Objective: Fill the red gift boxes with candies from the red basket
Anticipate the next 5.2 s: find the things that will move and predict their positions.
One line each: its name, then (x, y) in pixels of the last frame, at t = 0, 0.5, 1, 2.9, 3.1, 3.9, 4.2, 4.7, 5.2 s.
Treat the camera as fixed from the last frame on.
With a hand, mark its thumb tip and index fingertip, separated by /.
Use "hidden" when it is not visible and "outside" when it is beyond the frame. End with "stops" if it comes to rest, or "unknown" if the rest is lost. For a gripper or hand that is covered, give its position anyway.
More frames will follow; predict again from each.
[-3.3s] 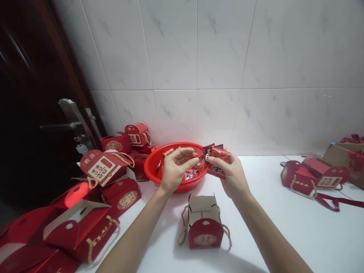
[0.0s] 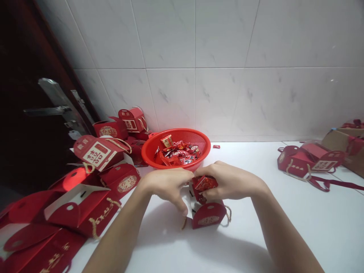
red gift box with round gold emblem: (207, 209) (206, 205) (203, 200) (198, 189) (198, 188) (200, 192) (202, 193) (211, 193) (213, 194)
bunch of red wrapped candies: (204, 186) (206, 191) (198, 196) (196, 185) hidden hidden hidden hidden hidden
left hand: (188, 214)/(192, 193) (187, 214)/(196, 194) (187, 211)/(199, 189) (185, 191)/(194, 173) (189, 181)/(192, 179) (197, 182)/(188, 184) (201, 187)/(192, 184) (207, 187)/(204, 184) (208, 186)/(209, 180)
right hand: (210, 194)/(201, 194) (212, 196)/(202, 192) (214, 189)/(201, 190) (213, 184)/(201, 181) (214, 193)/(208, 194) (210, 186)/(212, 178) (210, 188)/(212, 178) (217, 181)/(215, 170) (220, 179)/(226, 180)

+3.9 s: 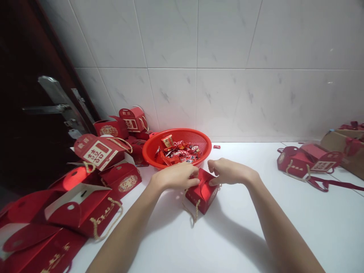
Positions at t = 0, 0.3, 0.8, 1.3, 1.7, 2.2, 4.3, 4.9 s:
red gift box with round gold emblem: (202, 192) (204, 193) (213, 193) (215, 194) (216, 193) (231, 194) (355, 195) (355, 195)
left hand: (199, 182)/(190, 184) (202, 187)/(194, 184) (209, 186)/(205, 184) (210, 186)/(210, 180) (210, 186)/(212, 182) (216, 161)/(219, 155) (207, 162)/(210, 146) (118, 127)/(102, 118)
right hand: (211, 185)/(214, 178) (212, 188)/(213, 178) (219, 181)/(216, 170) (222, 179)/(227, 180) (227, 179)/(232, 178) (243, 163)/(243, 157) (292, 160)/(295, 163) outside/(167, 270)

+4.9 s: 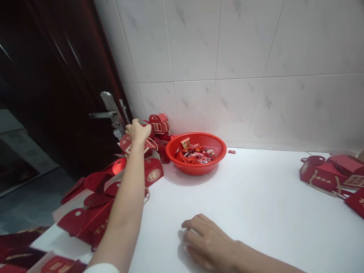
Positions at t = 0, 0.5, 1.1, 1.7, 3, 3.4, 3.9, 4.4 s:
red gift box with square label and arched flaps: (133, 144) (167, 158) (221, 179) (225, 183) (218, 194) (213, 192) (208, 191) (208, 191)
right hand: (189, 251)/(184, 246) (196, 234)/(190, 236) (246, 169)/(239, 171) (222, 184)/(231, 170) (242, 184)/(235, 183) (233, 186)/(228, 183) (239, 175)/(234, 172) (226, 182)/(225, 181)

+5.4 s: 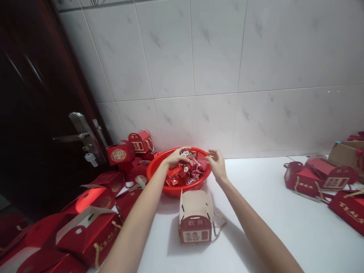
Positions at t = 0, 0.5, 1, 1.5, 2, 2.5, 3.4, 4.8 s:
bunch of red and gold candy packets: (187, 157) (194, 154) (199, 154) (201, 155) (205, 153) stops
left hand: (191, 162)/(192, 149) (191, 162)/(192, 150) (185, 152)/(188, 142) (188, 153)/(192, 145) (188, 176)/(192, 174) (190, 175)/(190, 173) (192, 181)/(194, 178) (188, 168)/(191, 166)
right hand: (207, 156)/(208, 151) (198, 152)/(201, 152) (201, 149)/(204, 152) (200, 151)/(203, 150) stops

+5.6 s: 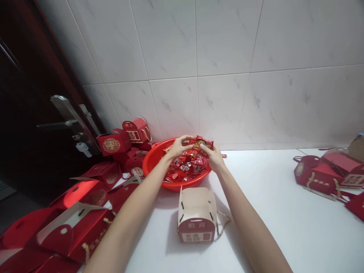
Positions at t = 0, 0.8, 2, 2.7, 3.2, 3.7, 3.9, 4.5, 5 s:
left hand: (194, 145)/(194, 139) (197, 177)/(203, 170) (187, 172)/(192, 167) (188, 162)/(191, 153) (187, 174)/(190, 166) (182, 169)/(185, 163) (181, 160)/(185, 158) (188, 147)/(191, 143) (191, 141)/(190, 135)
right hand: (200, 143)/(201, 141) (203, 141)/(205, 141) (203, 141)/(205, 142) (203, 142)/(206, 142) (203, 142)/(206, 143) (203, 142)/(205, 143) (202, 142)/(205, 142) (203, 142)/(205, 142) (206, 138)/(205, 137)

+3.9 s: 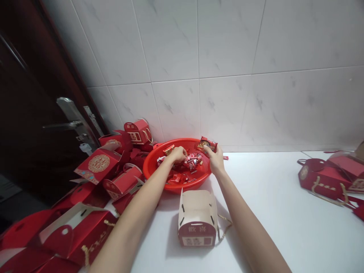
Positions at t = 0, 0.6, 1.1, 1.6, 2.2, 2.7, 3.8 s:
bunch of red and gold candy packets: (207, 145) (207, 145) (209, 142) (205, 141) (202, 144) (200, 152) (196, 163)
left hand: (182, 161)/(187, 160) (190, 149)/(193, 144) (192, 142)/(191, 137) (189, 151)/(188, 144) (167, 182)/(170, 185) (174, 169)/(182, 161) (179, 177)/(182, 159)
right hand: (204, 144)/(206, 144) (204, 144)/(206, 143) (208, 140)/(206, 138) (203, 136)/(199, 137) (197, 142)/(198, 140) (196, 150)/(196, 146) (192, 165)/(192, 161)

